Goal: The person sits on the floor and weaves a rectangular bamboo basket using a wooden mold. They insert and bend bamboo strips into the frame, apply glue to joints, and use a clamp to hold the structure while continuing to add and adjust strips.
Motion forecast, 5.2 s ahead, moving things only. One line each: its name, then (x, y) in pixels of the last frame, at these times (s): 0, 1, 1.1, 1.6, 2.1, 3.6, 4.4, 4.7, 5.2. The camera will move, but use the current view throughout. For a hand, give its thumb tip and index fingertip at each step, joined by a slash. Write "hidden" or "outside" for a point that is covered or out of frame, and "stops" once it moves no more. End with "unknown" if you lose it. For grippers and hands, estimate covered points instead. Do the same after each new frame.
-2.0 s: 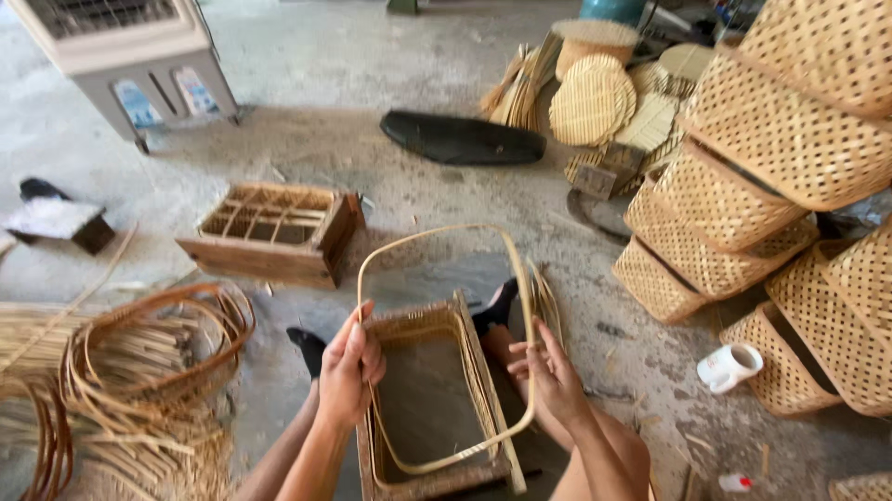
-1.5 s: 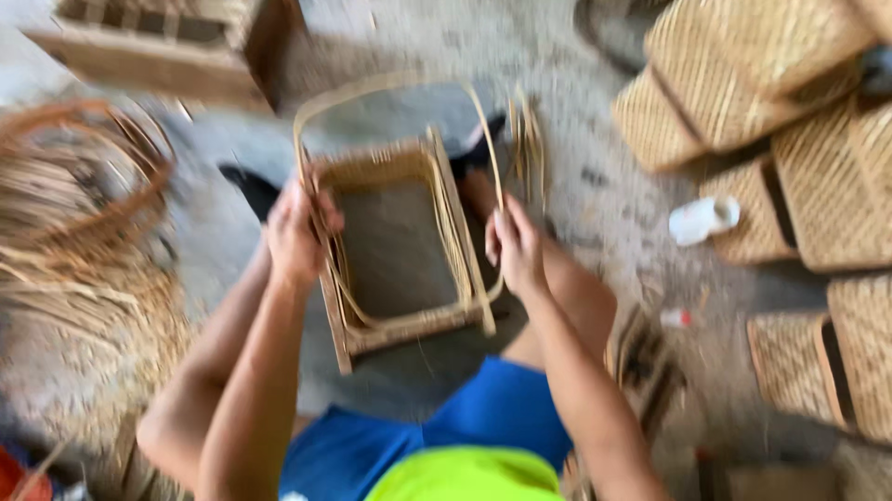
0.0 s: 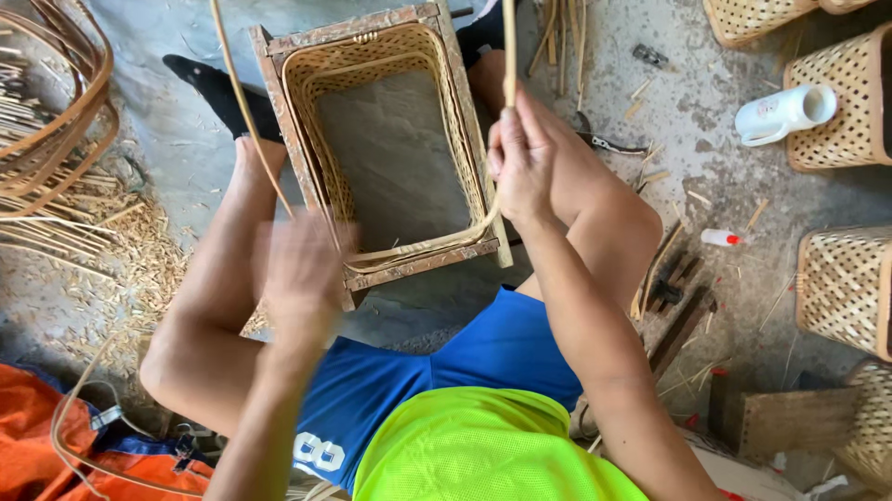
rectangular bamboo rim hoop: (383, 111) (382, 127) (377, 131) (372, 176) (370, 179) (364, 120) (346, 289) (287, 73) (321, 250)
wooden mold frame: (382, 146) (381, 134) (374, 137) (368, 179) (369, 182) (358, 131) (264, 363) stops
unfinished woven bamboo basket: (382, 146) (383, 134) (377, 135) (357, 174) (360, 179) (358, 128) (259, 358) stops
left hand: (333, 258)/(323, 222) (407, 257)/(420, 243) (406, 254)/(415, 244) (386, 251)/(388, 242) (379, 256)/(382, 252) (376, 257)/(383, 237) (315, 369)/(311, 343) (280, 298)/(245, 266) (297, 365)/(301, 319)
right hand: (507, 119)/(510, 84) (490, 139)/(498, 105) (532, 142)/(541, 107) (699, 284)/(706, 273) (696, 268)/(700, 262) (590, 293)/(606, 258) (453, 317)/(395, 321) (417, 209)/(417, 164) (399, 322)/(359, 275)

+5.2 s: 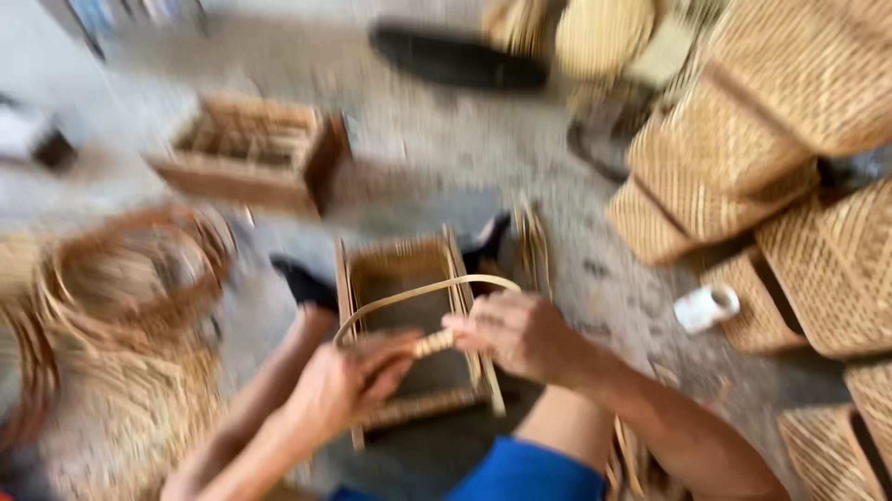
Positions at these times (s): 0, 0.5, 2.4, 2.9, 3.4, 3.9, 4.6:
rectangular bamboo rim hoop: (428, 315) (434, 345) (419, 291) (418, 298) (423, 296) (423, 308) (429, 296)
wooden mold frame: (411, 331) (411, 331) (430, 290) (419, 298) (421, 299) (419, 312) (419, 296)
unfinished woven bamboo basket: (408, 328) (408, 328) (428, 289) (420, 296) (423, 297) (420, 310) (419, 296)
wooden clamp with black binding: hidden hidden hidden (687, 472) (641, 420) (528, 396) (445, 377)
left hand: (400, 379)/(407, 353) (416, 383)/(414, 371) (417, 377)/(424, 368) (427, 381)/(430, 375) (429, 388)/(436, 377) (430, 386)/(430, 380) (422, 393)/(428, 378)
right hand: (458, 352)/(445, 324) (472, 382)/(457, 357) (568, 472)/(571, 457) (663, 465)/(689, 429) (623, 439)/(654, 373) (534, 436)/(554, 367) (462, 407)/(464, 343)

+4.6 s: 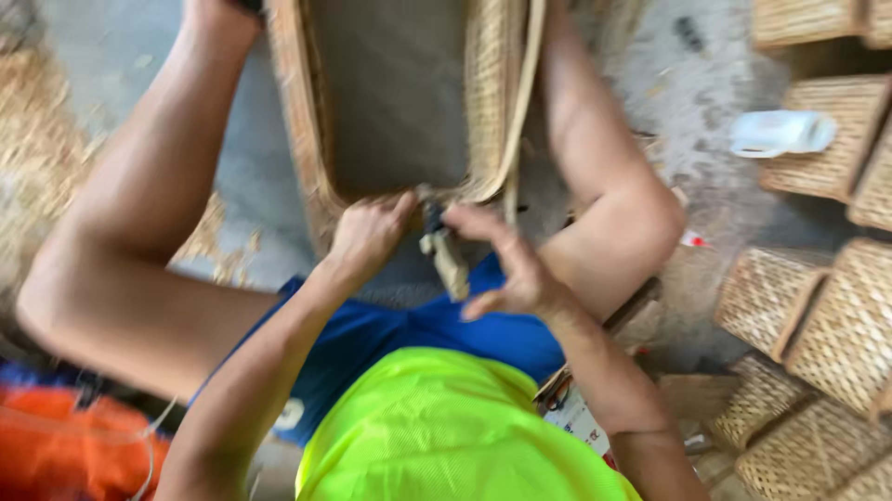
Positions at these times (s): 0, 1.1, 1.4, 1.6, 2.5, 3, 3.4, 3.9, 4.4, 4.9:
rectangular bamboo rim hoop: (411, 70) (379, 97) (368, 105) (368, 112) (410, 98) (411, 79) (409, 82) (380, 82) (388, 94) (402, 83)
wooden mold frame: (397, 77) (380, 106) (383, 105) (385, 107) (414, 85) (411, 66) (407, 69) (389, 79) (398, 87) (397, 78)
unfinished woven bamboo basket: (397, 77) (388, 113) (390, 112) (392, 114) (419, 101) (416, 81) (413, 84) (396, 93) (398, 95) (398, 85)
wooden clamp with black binding: (440, 239) (457, 257) stops
left hand: (396, 222)/(404, 202) (477, 240)/(481, 221) (473, 246)/(484, 224) (478, 242)/(490, 218) outside outside/(331, 2) outside/(335, 4) outside (281, 101)/(271, 116) (340, 102)/(326, 120)
right hand: (466, 296)/(481, 204) (488, 32)/(483, 40) unknown

